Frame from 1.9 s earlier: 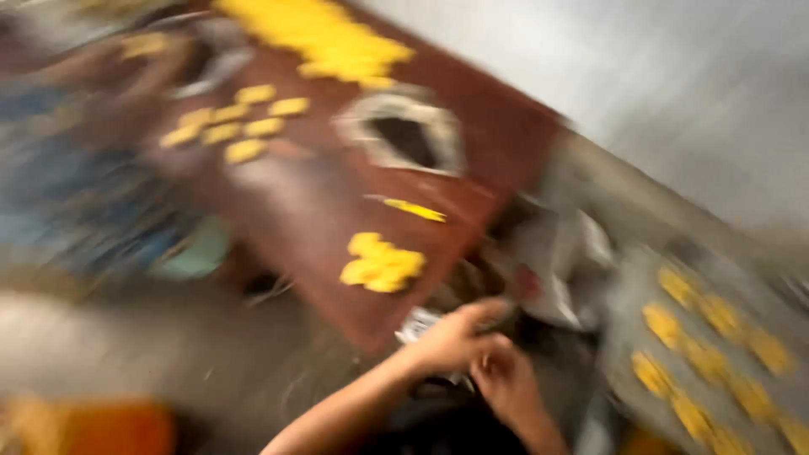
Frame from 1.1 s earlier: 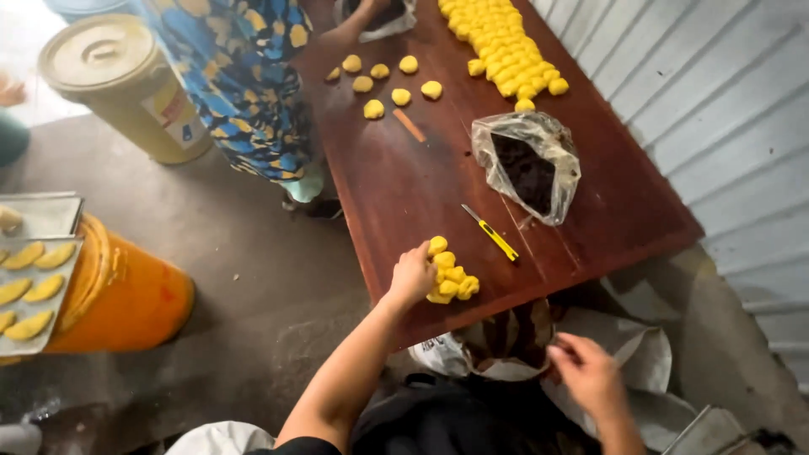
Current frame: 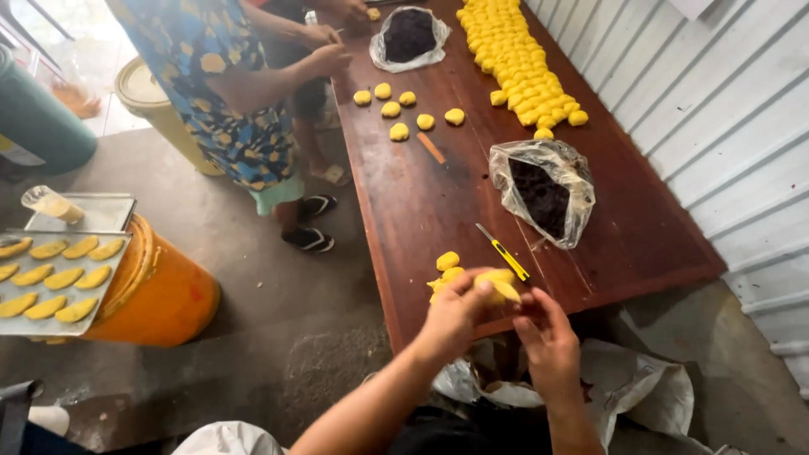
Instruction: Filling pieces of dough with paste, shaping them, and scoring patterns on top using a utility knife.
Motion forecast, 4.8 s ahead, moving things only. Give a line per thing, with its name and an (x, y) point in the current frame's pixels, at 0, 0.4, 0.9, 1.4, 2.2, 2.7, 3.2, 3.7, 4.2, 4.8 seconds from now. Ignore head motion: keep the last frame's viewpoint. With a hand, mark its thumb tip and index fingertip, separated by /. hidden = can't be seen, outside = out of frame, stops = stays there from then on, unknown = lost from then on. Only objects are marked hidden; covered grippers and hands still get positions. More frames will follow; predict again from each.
yellow dough piece: (497, 283) (496, 292) (482, 301) (407, 343) (403, 345) (427, 301) (456, 246) (448, 249) (447, 265) (428, 367)
lump of dark paste: hidden hidden hidden hidden hidden (515, 234) (465, 250) (461, 252) (452, 268) hidden
left hand: (485, 285)/(494, 271) (490, 296)/(498, 284) (471, 292)/(479, 288) (404, 355)/(409, 346) (403, 356)/(404, 348) (420, 303)/(428, 295) (444, 246)/(454, 236) (451, 253)/(450, 238) (452, 266)/(450, 250) (426, 370)/(429, 360)
right hand: (517, 324)/(531, 295) (500, 303)/(502, 290) (485, 303)/(487, 294) (530, 244)/(532, 227) (601, 231)/(607, 225) (535, 239)/(531, 224) (474, 262)/(482, 248) (462, 269)/(459, 255) (502, 264)/(500, 252) (565, 215)/(572, 206)

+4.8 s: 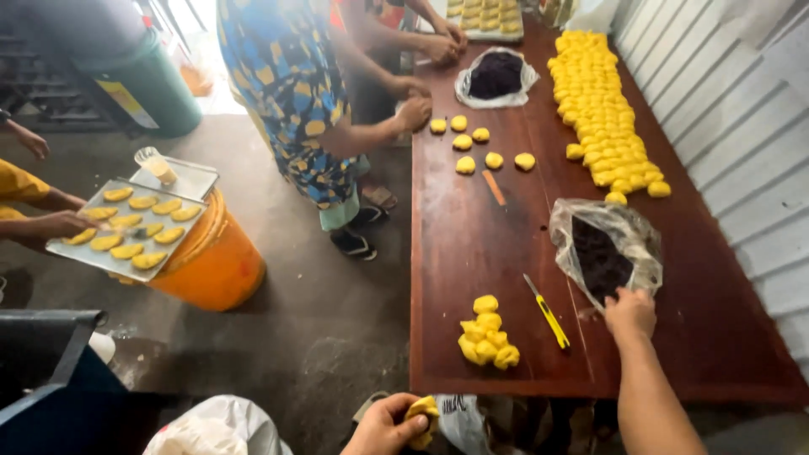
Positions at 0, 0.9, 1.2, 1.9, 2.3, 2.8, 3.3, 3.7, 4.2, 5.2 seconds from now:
yellow dough piece: (423, 417) (423, 393) (421, 393) (421, 382) (447, 345) (435, 327) (418, 325) (419, 329) (453, 348) (440, 293)
lump of dark paste: hidden hidden hidden (611, 312) (443, 341) (440, 328) (421, 325) (421, 328) (453, 347) (441, 294)
left hand: (421, 420)/(426, 409) (423, 398)/(429, 390) (422, 399)/(429, 390) (422, 383)/(429, 377) (432, 336)/(445, 330) (420, 335)/(431, 324) (400, 325)/(412, 316) (409, 331)/(421, 318) (425, 344)/(443, 333) (422, 312)/(426, 265)
right hand: (609, 298)/(619, 291) (605, 317)/(614, 305) (603, 323)/(607, 318) (611, 312)/(615, 313) (445, 385)/(458, 335) (447, 386)/(444, 337) (434, 367)/(429, 337) (458, 365)/(477, 320) (472, 373)/(472, 332) (434, 342)/(458, 284)

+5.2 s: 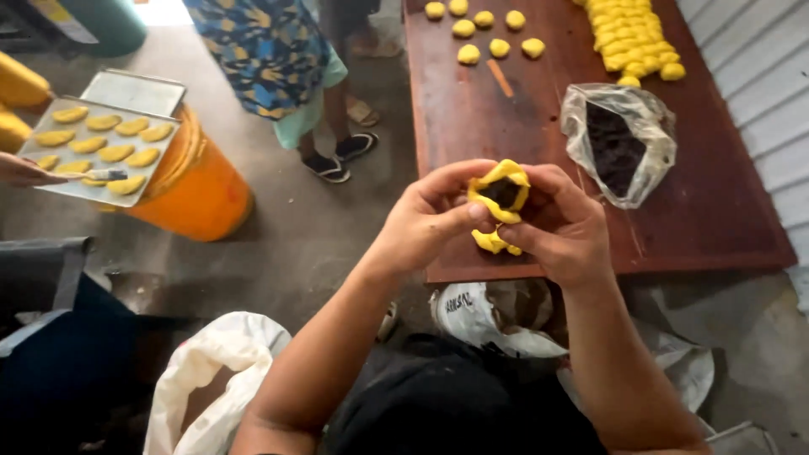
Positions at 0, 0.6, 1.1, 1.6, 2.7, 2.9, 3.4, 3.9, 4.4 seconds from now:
yellow dough piece: (499, 191) (491, 205) (504, 224) (565, 250) (475, 276) (464, 273) (469, 269) (473, 279) (481, 281)
lump of dark paste: (501, 192) (492, 205) (507, 221) (569, 249) hidden hidden hidden hidden hidden
left hand: (482, 212)/(481, 161) (468, 225)/(471, 181) (483, 243)/(492, 201) (523, 263)/(538, 236) (464, 282)/(468, 278) (462, 282)/(468, 271) (466, 281)/(468, 275) (469, 287)/(468, 282) (473, 289)/(473, 279)
right hand: (493, 244)/(519, 179) (566, 247)/(551, 189) (522, 261)/(528, 251) (575, 260)/(590, 239) (476, 289)/(475, 275) (472, 281)/(472, 275) (474, 284)/(473, 276) (480, 291)/(482, 262) (490, 291)/(487, 279)

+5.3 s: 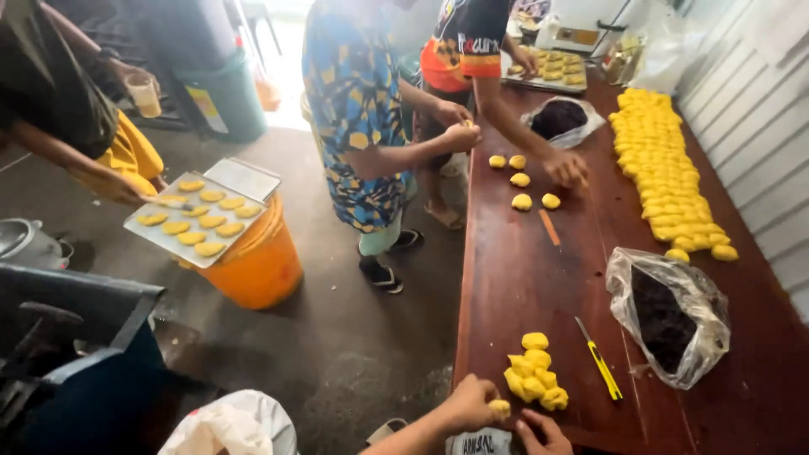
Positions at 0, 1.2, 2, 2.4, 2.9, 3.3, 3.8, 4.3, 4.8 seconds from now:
yellow dough piece: (499, 408) (514, 351) (573, 404) (531, 382) (514, 362) (544, 338) (568, 341) (576, 367) (605, 376)
yellow utility knife: (600, 363) (600, 363) (600, 363) (600, 363) (583, 364) (623, 405) outside (687, 444) (700, 432)
left hand: (498, 420)/(490, 412) (517, 346)/(517, 326) (564, 423)/(566, 374) (537, 386)/(537, 371) (523, 369)/(509, 341) (554, 349)/(541, 329) (575, 347)/(558, 316) (577, 375)/(579, 341) (608, 383)/(605, 353)
right hand: (520, 430)/(524, 417) (583, 384)/(594, 369) (584, 422)/(596, 400) (596, 383)/(608, 370) (576, 380)/(577, 359) (614, 421)/(618, 393) outside/(592, 441) (636, 437)/(647, 413) (650, 426)/(650, 410)

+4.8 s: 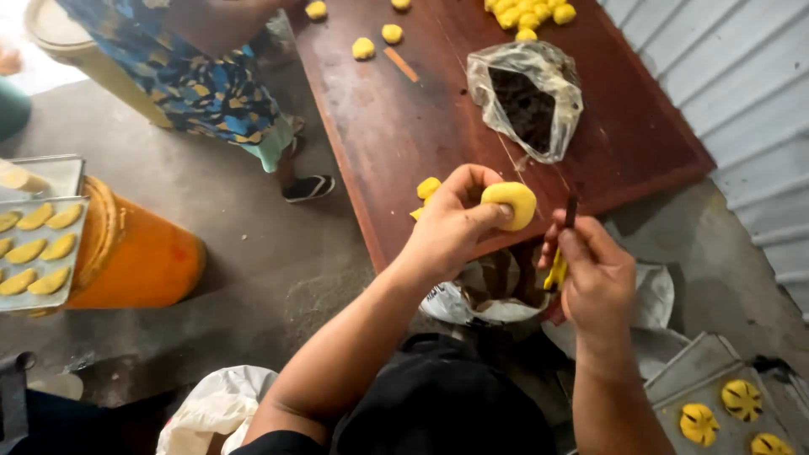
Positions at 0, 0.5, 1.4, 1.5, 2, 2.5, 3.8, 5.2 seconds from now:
yellow dough piece: (508, 206) (534, 208) (532, 238) (530, 238) (516, 234) (537, 239) (538, 239) (369, 265)
yellow utility knife: (561, 250) (566, 212) (557, 246) (558, 244) (553, 241) hidden hidden (516, 180)
left hand: (511, 212)/(504, 182) (534, 212)/(530, 182) (534, 245)/(534, 198) (526, 243)/(531, 203) (507, 242)/(512, 196) (530, 243)/(534, 212) (539, 247)/(537, 215) (336, 252)/(359, 244)
right hand: (562, 234)/(560, 218) (555, 211)/(571, 200) (552, 235)/(553, 234) (557, 236)/(561, 232) (558, 245)/(557, 238) (563, 262)/(563, 256) (571, 269)/(573, 269) (512, 181)/(518, 168)

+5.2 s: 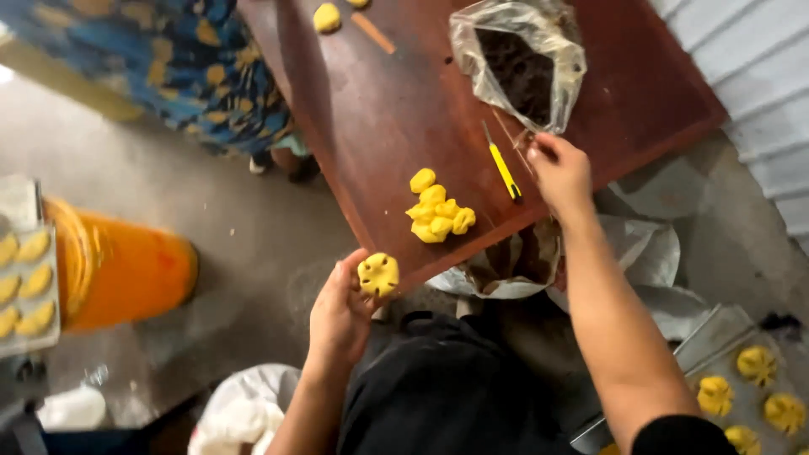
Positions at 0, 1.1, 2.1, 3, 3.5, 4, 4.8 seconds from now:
yellow dough piece: (378, 274) outside outside hidden hidden hidden hidden
yellow dough piece: (422, 181) (422, 181) (422, 181) (422, 181) (473, 143) (529, 131) (492, 218)
left hand: (341, 267)/(365, 250) outside/(654, 448) outside/(591, 434) (462, 175)/(456, 150) (477, 129)/(474, 128) (532, 111)/(539, 110) (513, 214)/(510, 206)
right hand: (528, 157)/(534, 141) outside outside (717, 348)/(746, 341) (518, 217)/(528, 205) (536, 121)/(534, 126) (577, 88)/(583, 79)

